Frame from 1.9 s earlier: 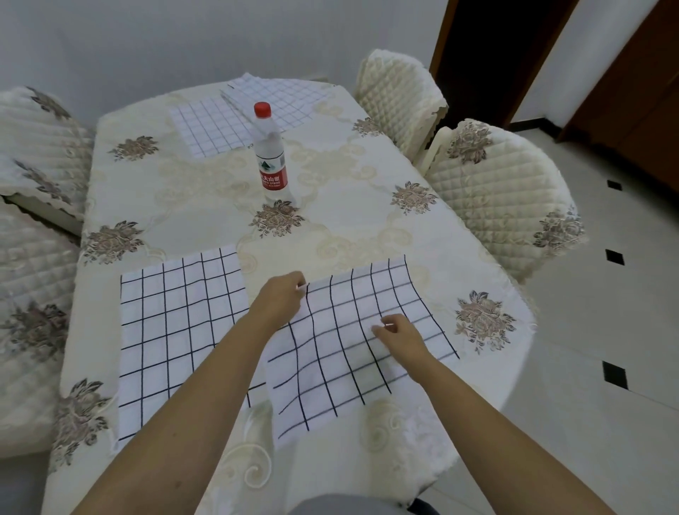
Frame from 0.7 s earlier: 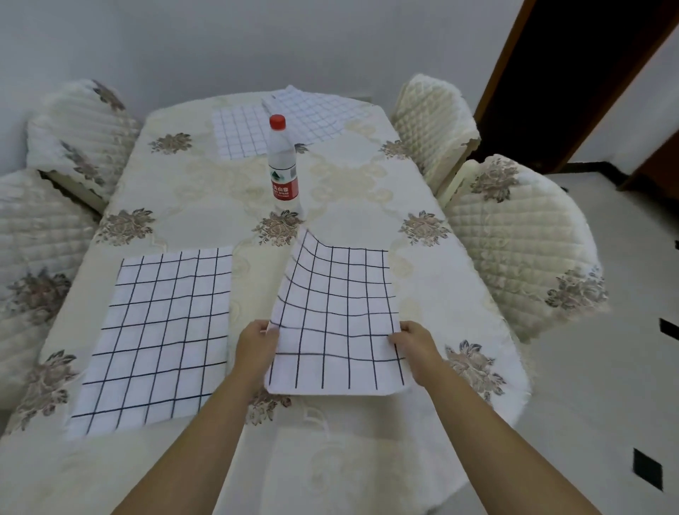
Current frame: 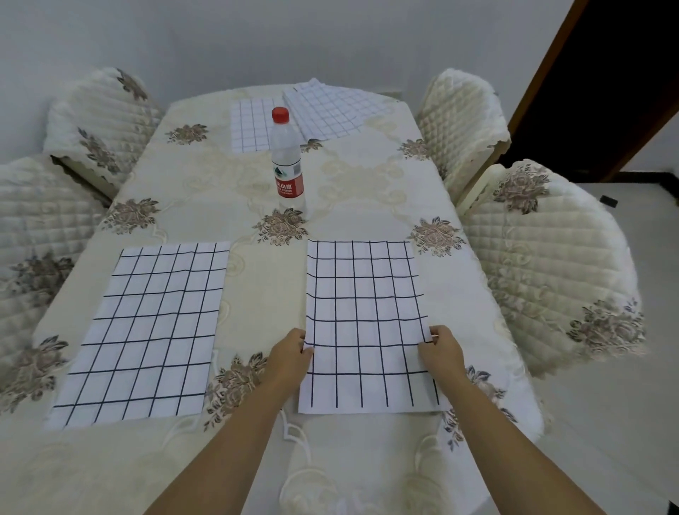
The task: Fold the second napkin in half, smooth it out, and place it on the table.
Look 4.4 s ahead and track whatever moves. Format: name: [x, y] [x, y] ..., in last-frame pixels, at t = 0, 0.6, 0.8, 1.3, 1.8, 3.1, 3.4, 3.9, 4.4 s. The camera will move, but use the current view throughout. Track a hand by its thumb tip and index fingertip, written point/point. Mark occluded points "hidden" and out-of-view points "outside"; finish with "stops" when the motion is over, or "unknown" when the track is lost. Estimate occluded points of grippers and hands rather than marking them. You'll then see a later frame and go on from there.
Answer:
left hand: [308, 343]/[307, 338] [302, 349]/[299, 344] [307, 350]/[302, 345] [308, 346]/[304, 335] [346, 379]/[347, 357] [321, 320]/[311, 301] [325, 302]/[318, 295] [333, 283]/[325, 270] [320, 267]/[329, 252]
right hand: [424, 343]/[424, 332] [423, 348]/[422, 337] [428, 347]/[429, 335] [426, 339]/[432, 323] [355, 378]/[350, 352] [390, 311]/[395, 285] [392, 295]/[394, 289] [368, 274]/[370, 253] [382, 263]/[379, 260]

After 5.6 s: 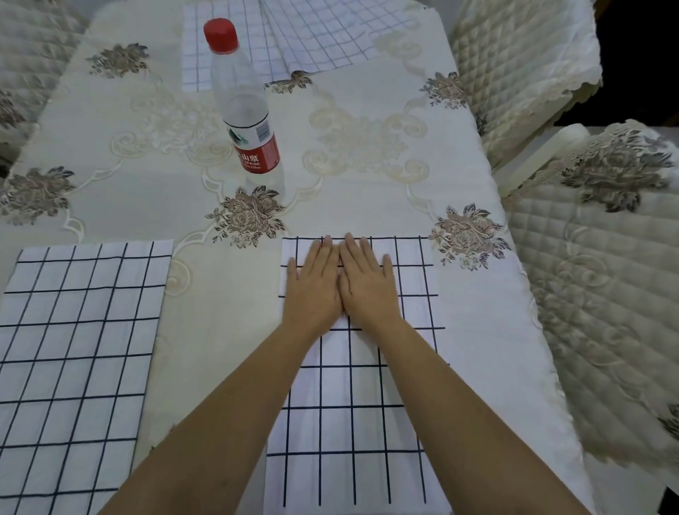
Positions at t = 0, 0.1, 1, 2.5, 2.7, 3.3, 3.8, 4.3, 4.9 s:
white napkin with black grid: [363, 363] [362, 364] [363, 358] [363, 350] [365, 346] [366, 350] stops
left hand: [342, 276]/[333, 243] [331, 268]/[325, 239] [328, 293]/[320, 261] [336, 380]/[326, 344] [326, 399]/[320, 368] [311, 428]/[303, 378] [276, 462]/[273, 414] [356, 486]/[352, 427] [282, 483]/[274, 428]
right hand: [344, 267]/[344, 238] [349, 268]/[349, 236] [355, 290]/[357, 258] [355, 362]/[363, 326] [348, 386]/[350, 343] [382, 414]/[391, 374] [436, 453]/[445, 392] [354, 468]/[349, 416] [443, 471]/[445, 415]

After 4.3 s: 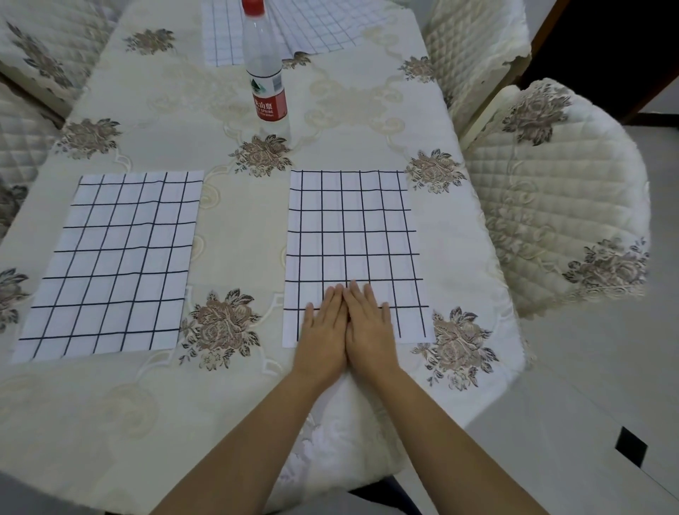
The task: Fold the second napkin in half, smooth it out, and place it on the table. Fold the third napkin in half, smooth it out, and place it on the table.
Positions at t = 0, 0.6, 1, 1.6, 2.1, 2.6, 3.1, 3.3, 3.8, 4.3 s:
left hand: [349, 328]/[346, 295] [294, 328]/[287, 298] [323, 339]/[284, 292] [312, 340]/[278, 294] [305, 331]/[270, 299] [360, 387]/[385, 393] [656, 415]/outside outside outside outside
right hand: [348, 309]/[343, 282] [412, 314]/[415, 287] [411, 318]/[427, 286] [406, 342]/[436, 309] [440, 330]/[445, 318] [483, 405]/[474, 387] outside outside outside outside

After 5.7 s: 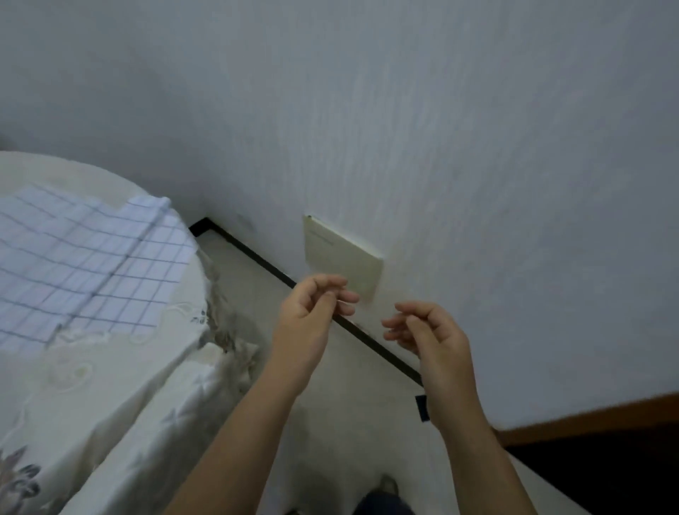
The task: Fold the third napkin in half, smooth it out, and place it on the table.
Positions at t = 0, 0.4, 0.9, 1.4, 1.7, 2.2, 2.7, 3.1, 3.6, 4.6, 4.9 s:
white napkin with black grid: [48, 250] [48, 250] [48, 250] [48, 250] [29, 262] [25, 259] [8, 227] outside outside outside outside
left hand: [330, 292]/[347, 282] [267, 175]/[278, 164] [144, 201]/[148, 189] [128, 261]/[125, 258] [120, 259]/[115, 261] [115, 244]/[109, 247] [64, 226]/[56, 225] outside outside outside outside
right hand: [409, 316]/[392, 308] [342, 166]/[333, 160] [194, 167]/[185, 162] [151, 213]/[144, 212] [143, 228]/[131, 227] [122, 220]/[129, 223] [51, 155]/[56, 151] outside outside outside outside

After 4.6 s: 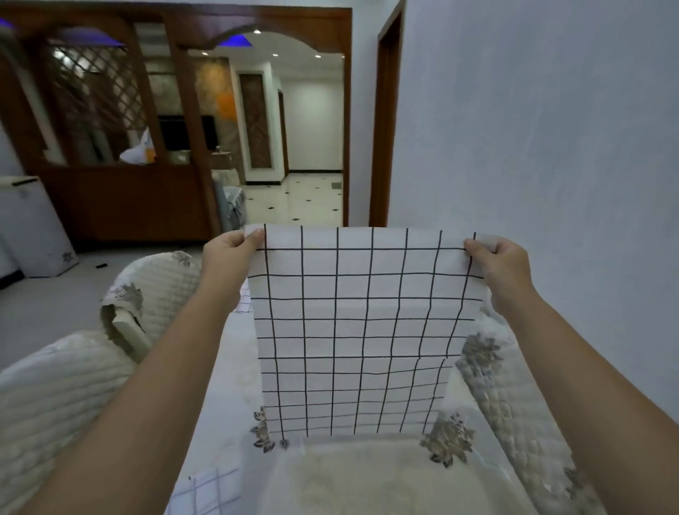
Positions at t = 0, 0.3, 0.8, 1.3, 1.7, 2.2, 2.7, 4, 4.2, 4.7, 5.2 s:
white napkin with black grid: [359, 340] [363, 324] [373, 335] [389, 439] outside outside [388, 514] [392, 508] stops
left hand: [261, 227]/[267, 239] [277, 220]/[287, 237] [277, 315]/[285, 337] [294, 491]/[300, 514] outside outside outside/[274, 513] outside outside outside outside
right hand: [466, 238]/[468, 244] [470, 228]/[473, 234] [462, 281]/[461, 285] [462, 421]/[463, 416] [496, 505]/[511, 499] [457, 452]/[468, 454] [427, 421]/[432, 427] outside/[397, 510] outside/[420, 485] outside/[418, 483] [450, 494]/[437, 462]

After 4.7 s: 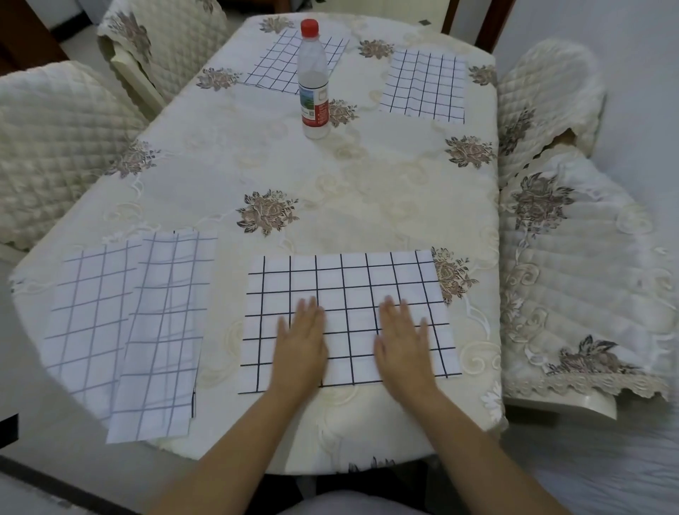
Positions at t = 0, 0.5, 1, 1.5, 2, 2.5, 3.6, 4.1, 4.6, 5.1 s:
left hand: [316, 341]/[317, 319] [288, 339]/[276, 306] [343, 319]/[338, 296] [293, 280]/[275, 265] [296, 276]/[287, 254] [349, 292]/[340, 265] [269, 348]/[259, 317] [335, 377]/[334, 343] [282, 374]/[284, 350] [334, 392]/[332, 385]
right hand: [379, 334]/[383, 306] [413, 325]/[416, 297] [348, 320]/[346, 295] [400, 263]/[406, 242] [393, 267]/[394, 242] [347, 290]/[345, 270] [433, 340]/[442, 308] [350, 371]/[349, 338] [370, 382]/[370, 350] [369, 391]/[352, 368]

